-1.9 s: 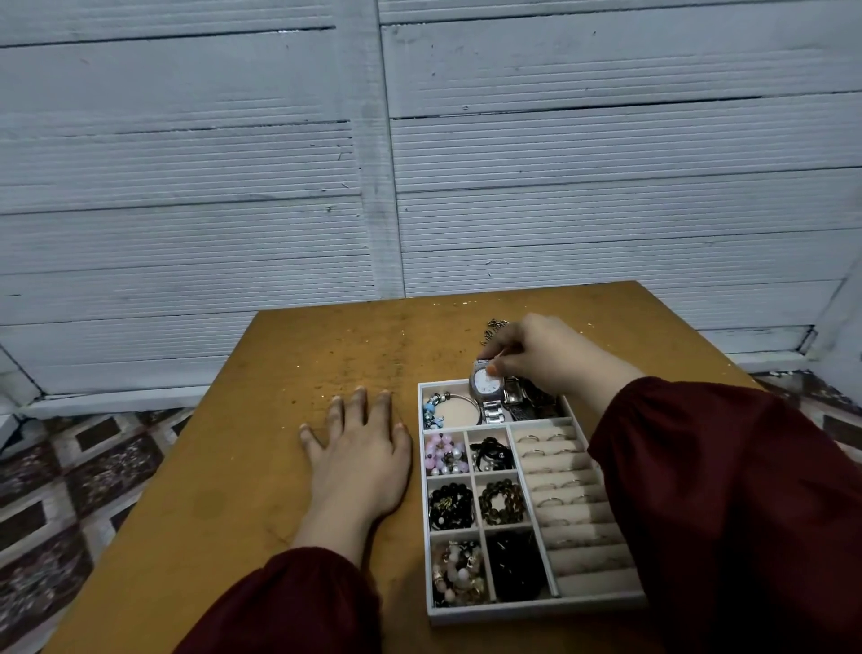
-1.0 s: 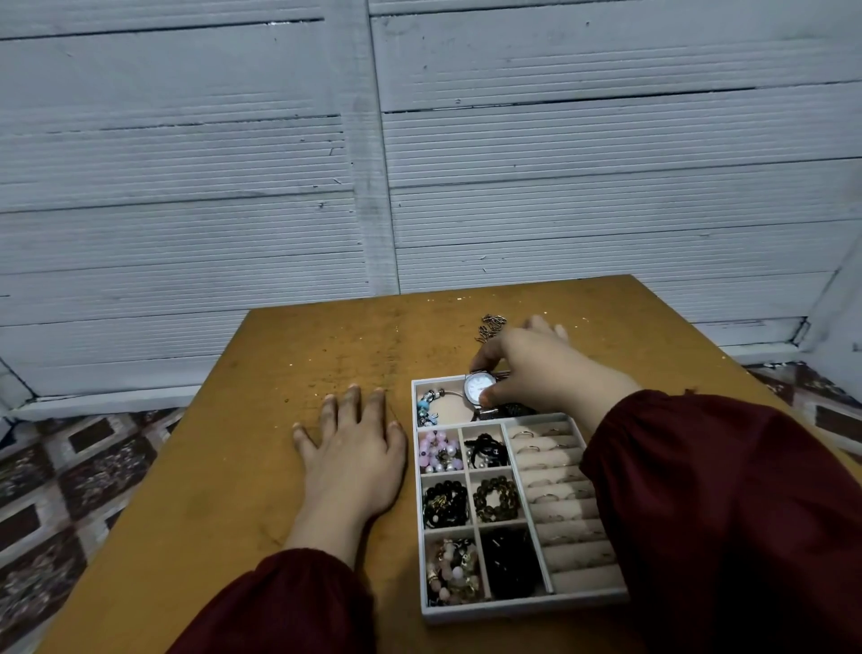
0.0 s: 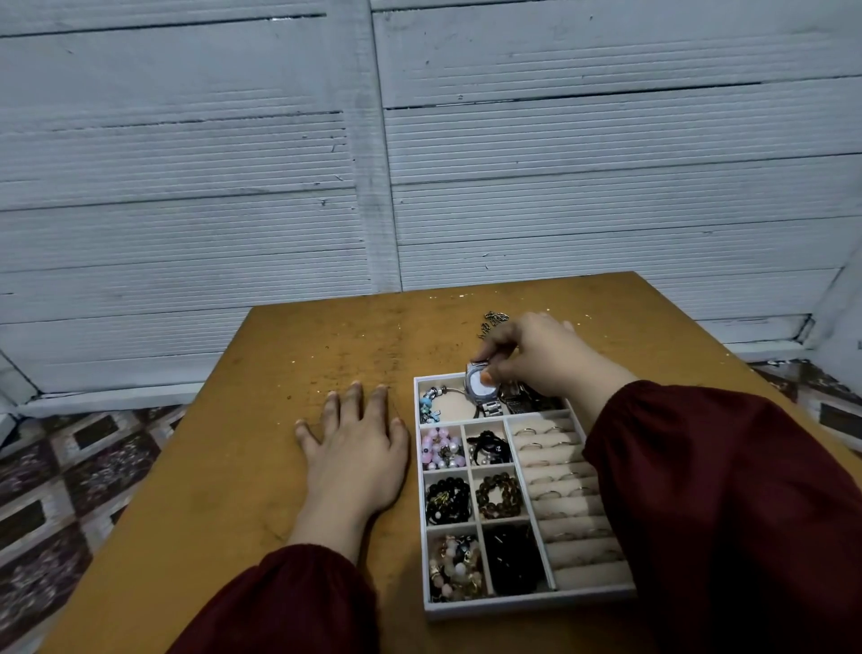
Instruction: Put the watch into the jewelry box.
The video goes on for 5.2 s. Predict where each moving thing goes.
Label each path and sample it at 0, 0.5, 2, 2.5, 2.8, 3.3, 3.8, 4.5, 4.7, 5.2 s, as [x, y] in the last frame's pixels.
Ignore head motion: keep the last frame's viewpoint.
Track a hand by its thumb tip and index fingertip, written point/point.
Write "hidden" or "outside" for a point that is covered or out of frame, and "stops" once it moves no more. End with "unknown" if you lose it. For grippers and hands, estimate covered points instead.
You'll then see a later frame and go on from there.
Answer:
silver watch with dark dial: [535, 399] [535, 399] [535, 399] [535, 399] [535, 399] [535, 399] [544, 380] stops
left hand: [397, 411]/[379, 375] [397, 409]/[379, 374] [473, 373]/[467, 333] [492, 378]/[481, 358] [491, 383]/[479, 368] [492, 387]/[482, 371] [478, 385]/[479, 366] [495, 398]/[476, 356] [482, 404]/[480, 360] [497, 409]/[481, 359]
right hand: [474, 372]/[476, 360] [474, 378]/[478, 364] [495, 391]/[492, 365] [497, 389]/[493, 364] [498, 392]/[494, 366] [500, 390]/[497, 368] [528, 373]/[515, 350] [536, 370]/[532, 355] [537, 368]/[532, 355] [539, 363]/[534, 352]

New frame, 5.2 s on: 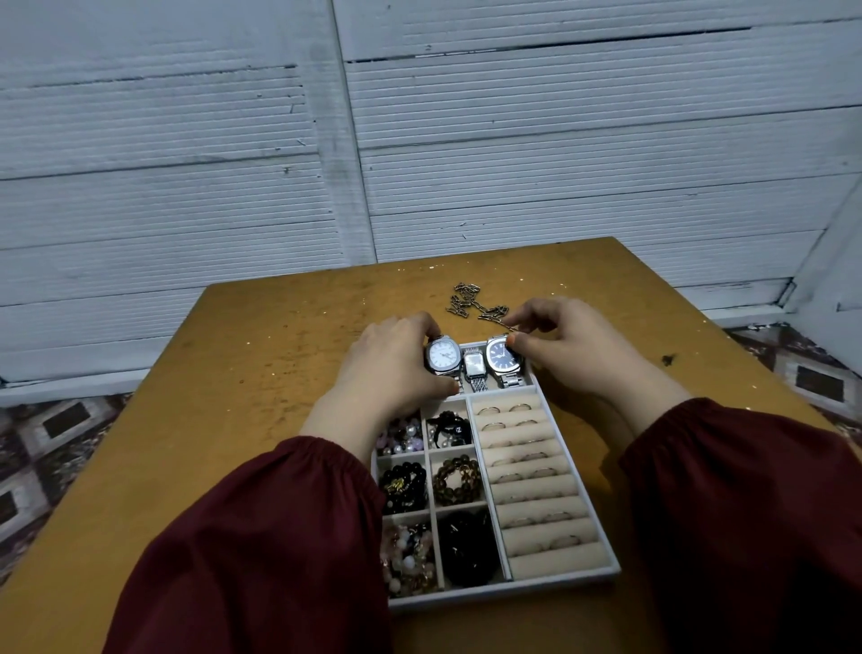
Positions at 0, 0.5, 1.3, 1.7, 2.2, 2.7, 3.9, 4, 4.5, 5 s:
metal link chain: [471, 302] [471, 302] [471, 302] [471, 302] [471, 302] [471, 302] [468, 293] [468, 287] [477, 244] [413, 190]
left hand: [460, 387]/[444, 334] [453, 373]/[443, 330] [463, 390]/[451, 333] [459, 373]/[449, 333] [421, 321]/[422, 303] [357, 349]/[350, 326] [357, 348]/[346, 328] [354, 350]/[348, 334] [350, 369]/[345, 340] [341, 399]/[335, 363]
right hand: [505, 337]/[500, 325] [505, 334]/[499, 325] [497, 379]/[494, 328] [496, 371]/[495, 327] [505, 321]/[502, 308] [485, 295]/[475, 289] [480, 262]/[487, 275] [478, 249]/[482, 262] [486, 167]/[476, 170] [431, 68]/[420, 61]

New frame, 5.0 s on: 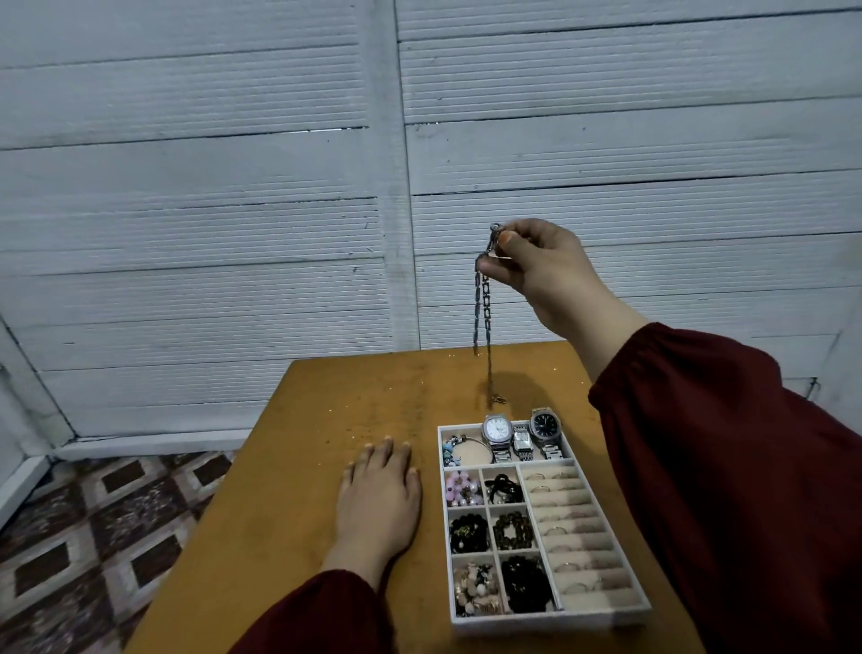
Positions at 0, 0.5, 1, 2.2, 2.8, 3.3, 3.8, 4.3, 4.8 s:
metal link chain: [485, 307] [473, 306] [478, 358] [470, 411] [470, 373] [473, 322] [478, 344] [458, 387] [470, 404]
left hand: [414, 459]/[406, 430] [413, 458]/[405, 432] [412, 452]/[404, 425] [412, 451]/[403, 424] [411, 452]/[403, 425] [411, 458]/[403, 430] [413, 478]/[397, 444] stops
right hand: [502, 237]/[496, 235] [496, 235]/[492, 233] [495, 303]/[490, 302] [472, 401]/[469, 399] [466, 335]/[468, 341] [471, 267]/[473, 272] [479, 279]/[481, 283] [459, 332]/[462, 334] [467, 346]/[469, 349]

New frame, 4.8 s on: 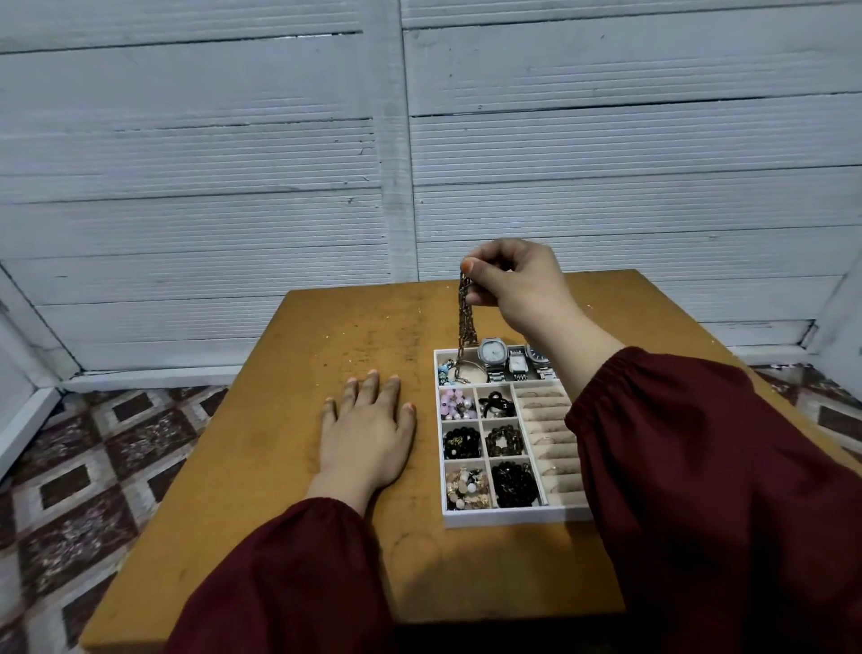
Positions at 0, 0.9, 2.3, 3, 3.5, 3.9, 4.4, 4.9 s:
metal link chain: [466, 321] [468, 362] [459, 376] [472, 367] stops
white jewelry box: [524, 430] [524, 430] [524, 430] [524, 430] [520, 434] [521, 433] [504, 391] [485, 331]
left hand: [409, 398]/[393, 366] [410, 396]/[393, 366] [411, 395]/[393, 366] [411, 399]/[398, 375] [454, 392]/[442, 371] [453, 395]/[439, 379] [444, 357]/[434, 347] [436, 305]/[428, 300]
right hand: [465, 263]/[467, 265] [462, 332]/[466, 332] [465, 367]/[455, 365] [520, 346]/[505, 343] [586, 400]/[590, 372] [577, 409]/[568, 383] [552, 366]/[545, 355] [523, 305]/[520, 304]

